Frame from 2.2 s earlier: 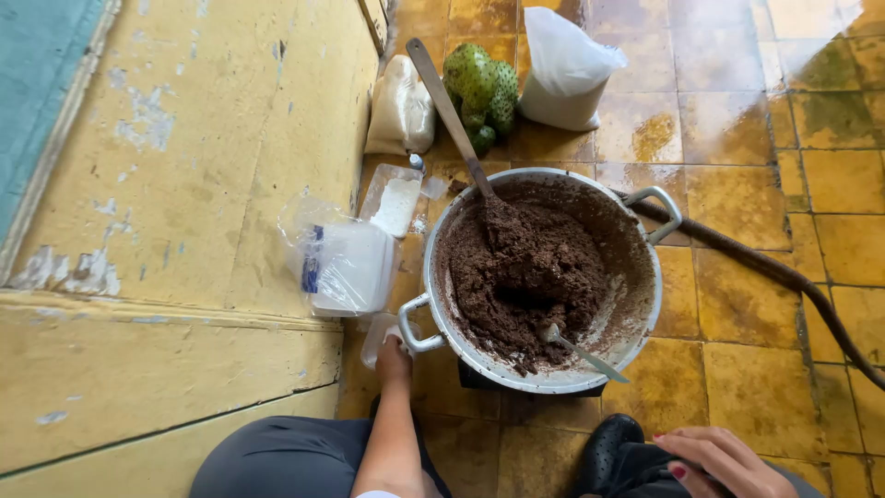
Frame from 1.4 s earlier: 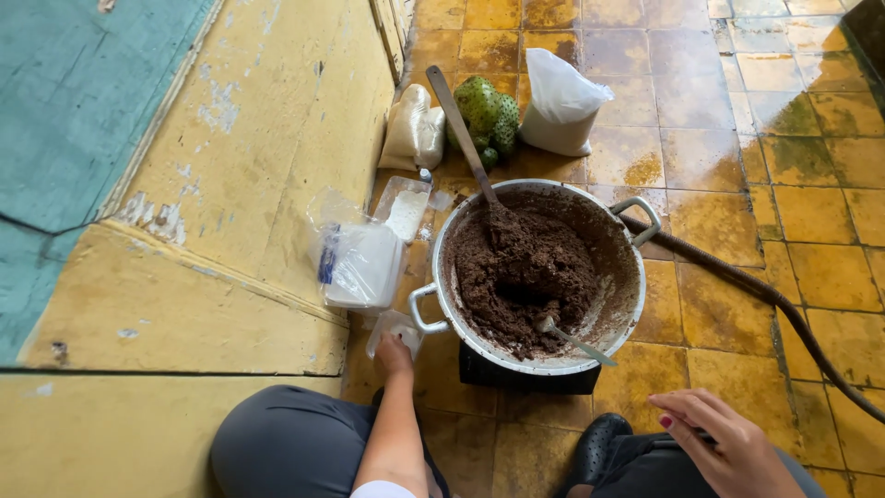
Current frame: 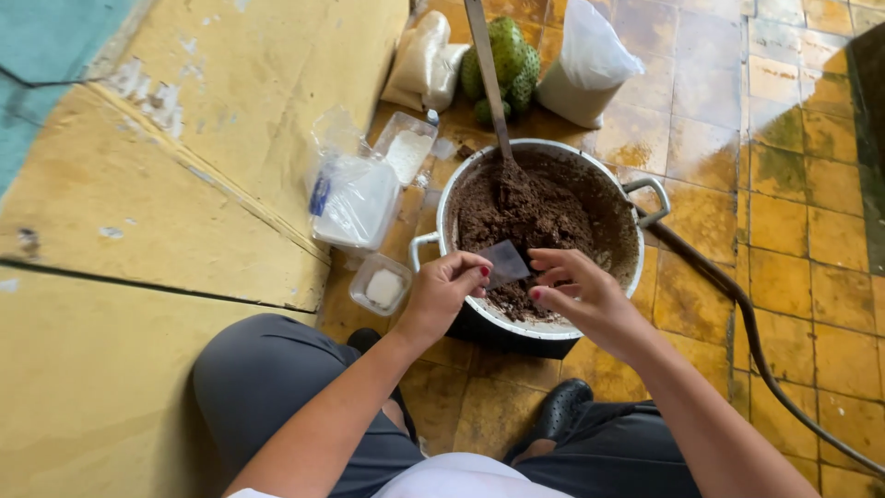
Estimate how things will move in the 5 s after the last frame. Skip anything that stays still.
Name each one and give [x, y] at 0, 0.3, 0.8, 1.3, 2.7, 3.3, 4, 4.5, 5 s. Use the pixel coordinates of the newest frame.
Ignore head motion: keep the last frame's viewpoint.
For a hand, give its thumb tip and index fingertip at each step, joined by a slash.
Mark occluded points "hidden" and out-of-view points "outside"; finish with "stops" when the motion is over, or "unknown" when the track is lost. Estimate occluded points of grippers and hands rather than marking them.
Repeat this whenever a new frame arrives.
small clear plastic wrapper: [503, 263] [514, 281] [504, 281] [511, 282] [555, 289] [548, 292] [530, 270] [466, 227] [457, 215]
metal spoon: [558, 302] [558, 302] [558, 302] [558, 302] [558, 302] [558, 302] [558, 305] [558, 307] [526, 262]
left hand: [487, 267]/[491, 261] [509, 278]/[508, 289] [497, 271]/[499, 281] [497, 276]/[489, 302] [371, 274]/[361, 259] [359, 267]/[347, 241] [511, 282]/[518, 261] [448, 225]/[452, 220] [443, 222]/[444, 197]
right hand: [535, 294]/[531, 256] [520, 282]/[518, 294] [513, 281]/[507, 284] [522, 283]/[513, 293] [570, 291]/[562, 285] [566, 294]/[554, 285] [545, 283]/[536, 275] [585, 338]/[583, 316] [548, 286]/[538, 274]

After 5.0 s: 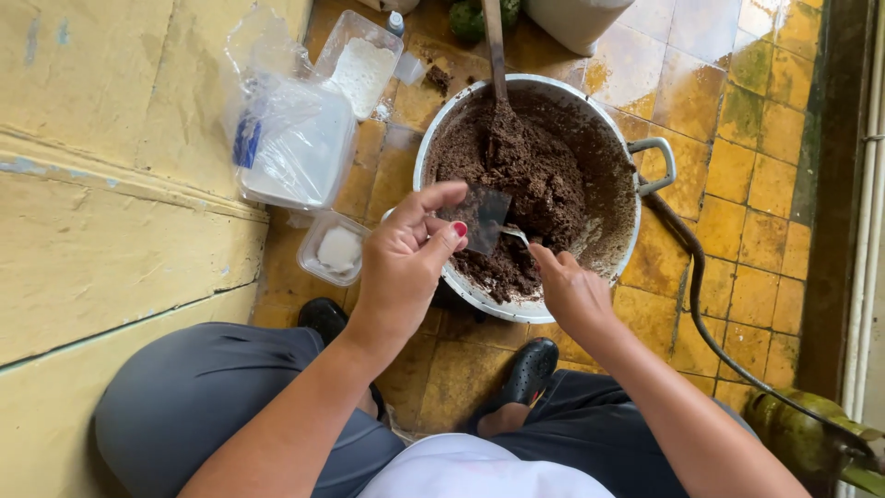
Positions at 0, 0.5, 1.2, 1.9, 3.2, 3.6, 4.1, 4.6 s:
small clear plastic wrapper: [478, 219] [478, 214] [474, 216] [476, 214] [478, 220] [478, 217] [441, 184] [396, 167]
metal spoon: [523, 238] [498, 227] [495, 228] [515, 231] [510, 250] [515, 245] [575, 261] [583, 271]
left hand: [458, 227]/[461, 191] [454, 226]/[475, 210] [452, 224]/[473, 208] [453, 225]/[475, 209] [455, 228]/[478, 217] [457, 228]/[480, 218] [404, 205]/[430, 188] [375, 185]/[390, 164]
right hand: [549, 271]/[537, 253] [530, 261]/[511, 231] [515, 246]/[505, 231] [540, 241]/[529, 236] [532, 281]/[522, 265] [549, 275]/[534, 266] [594, 270]/[591, 260] [474, 337]/[483, 335]

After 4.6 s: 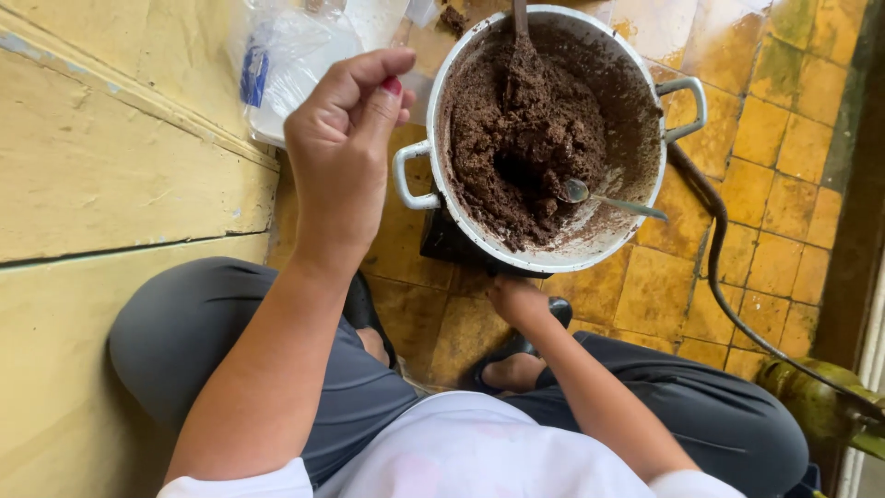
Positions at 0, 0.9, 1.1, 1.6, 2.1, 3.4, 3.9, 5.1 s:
small clear plastic wrapper: [419, 69] [451, 92] [453, 96] [452, 94] [451, 100] hidden hidden [415, 122]
left hand: [395, 91]/[412, 65] [418, 108]/[442, 86] [421, 111]/[441, 89] [417, 105]/[441, 87] [420, 109]/[441, 90] [416, 111]/[444, 90] [384, 123]/[410, 102] [375, 129]/[391, 102]
right hand: [489, 290]/[498, 289] [491, 282]/[497, 266] [488, 278]/[494, 268] [494, 281]/[498, 281] [496, 286]/[499, 285] [529, 318]/[536, 309] [560, 316]/[570, 308] [608, 218]/[615, 201]

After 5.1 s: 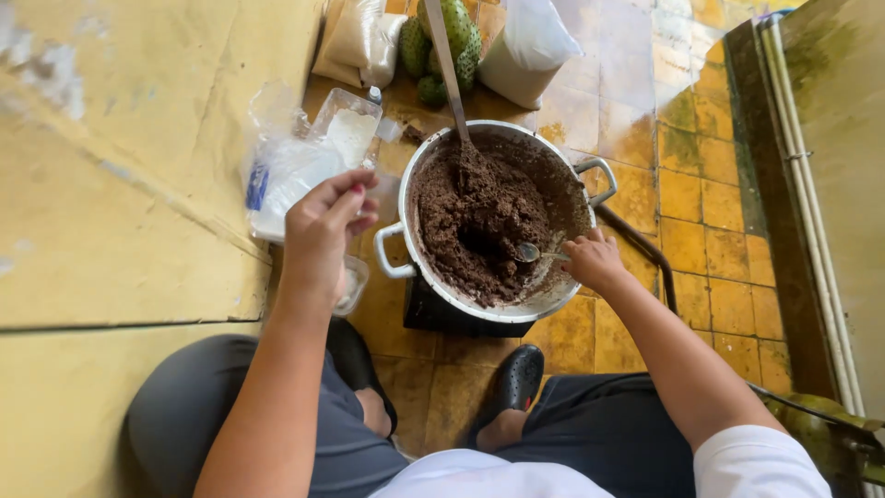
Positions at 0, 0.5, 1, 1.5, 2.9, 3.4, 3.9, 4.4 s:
small clear plastic wrapper: [387, 191] [423, 207] [425, 205] [431, 209] stops
metal spoon: [553, 256] [527, 192] [534, 213] [551, 215] [503, 209] [511, 206] stops
left hand: [359, 198]/[369, 179] [404, 217]/[416, 205] [406, 215]/[417, 203] [409, 216]/[421, 205] [416, 218]/[431, 207] stops
right hand: [562, 268]/[565, 254] [547, 241]/[538, 233] [558, 261]/[548, 251] [578, 263]/[558, 253] [505, 241]/[498, 239] [521, 235]/[510, 236] [522, 236]/[512, 237] [532, 232]/[521, 232]

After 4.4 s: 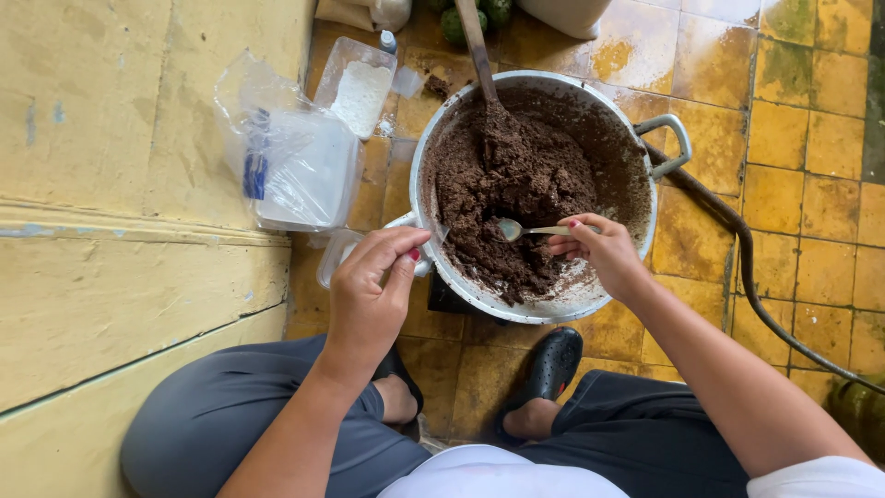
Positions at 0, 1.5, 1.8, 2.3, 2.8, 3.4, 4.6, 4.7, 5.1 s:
small clear plastic wrapper: [436, 237] [451, 237] [452, 241] [458, 247] [450, 249] [449, 240] [449, 241] [448, 239] [443, 236]
metal spoon: [542, 230] [524, 260] [511, 254] [505, 268] [505, 273] [523, 255] [521, 266] [523, 265] [558, 222]
left hand: [410, 248]/[429, 236] [449, 260]/[450, 226] [450, 268]/[440, 213] [451, 273]/[440, 222] [446, 274]/[434, 220] [441, 266]/[432, 217] [435, 262]/[435, 214] [433, 259]/[433, 211] [425, 264]/[421, 206]
right hand: [573, 224]/[560, 223] [557, 267]/[549, 273] [548, 275]/[539, 268] [539, 279]/[530, 277] [536, 281]/[528, 279] [558, 266]/[551, 268] [559, 276]/[548, 268] [560, 273]/[550, 268] [592, 251]/[583, 231]

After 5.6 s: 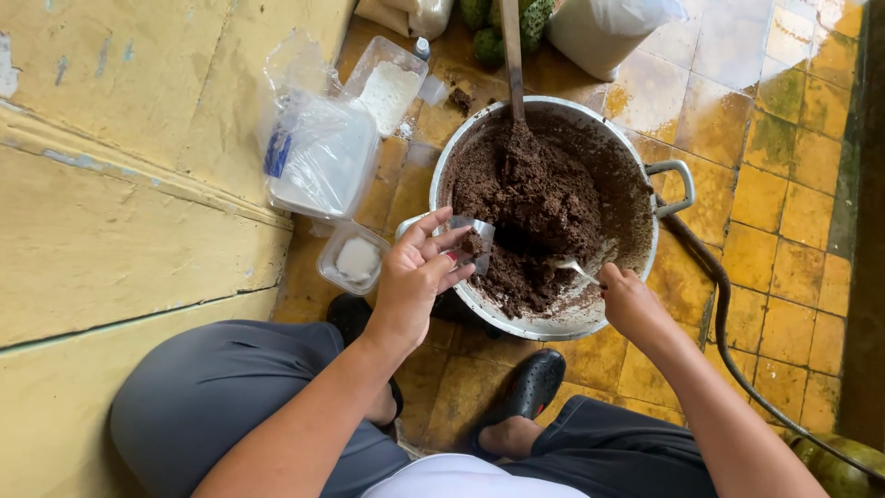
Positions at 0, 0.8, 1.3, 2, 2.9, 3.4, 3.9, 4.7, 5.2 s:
small clear plastic wrapper: [472, 245] [423, 217] [408, 215] [423, 212] [551, 219] [418, 174] [418, 187] [461, 195] [533, 289]
metal spoon: [590, 277] [608, 302] [608, 302] [608, 302] [608, 302] [608, 302] [608, 302] [608, 302] hidden
large aluminium pot of brown paste: [543, 217] [543, 217] [555, 219] [558, 220] [670, 274] [553, 215] [547, 210] [559, 216] [559, 216]
left hand: [450, 261]/[450, 208] [410, 238]/[401, 197] [395, 230]/[388, 197] [414, 223]/[404, 186] [533, 233]/[537, 185] [409, 186]/[397, 144] [405, 198]/[398, 156] [440, 216]/[431, 160] [511, 299]/[521, 241]
right hand: [604, 296]/[604, 287] [629, 273]/[633, 262] [677, 177]/[682, 168] [688, 183]/[689, 178] [819, 249]/[823, 246] [687, 194]/[688, 184] [683, 193]/[683, 181] [664, 167]/[666, 145] [568, 299]/[552, 273]

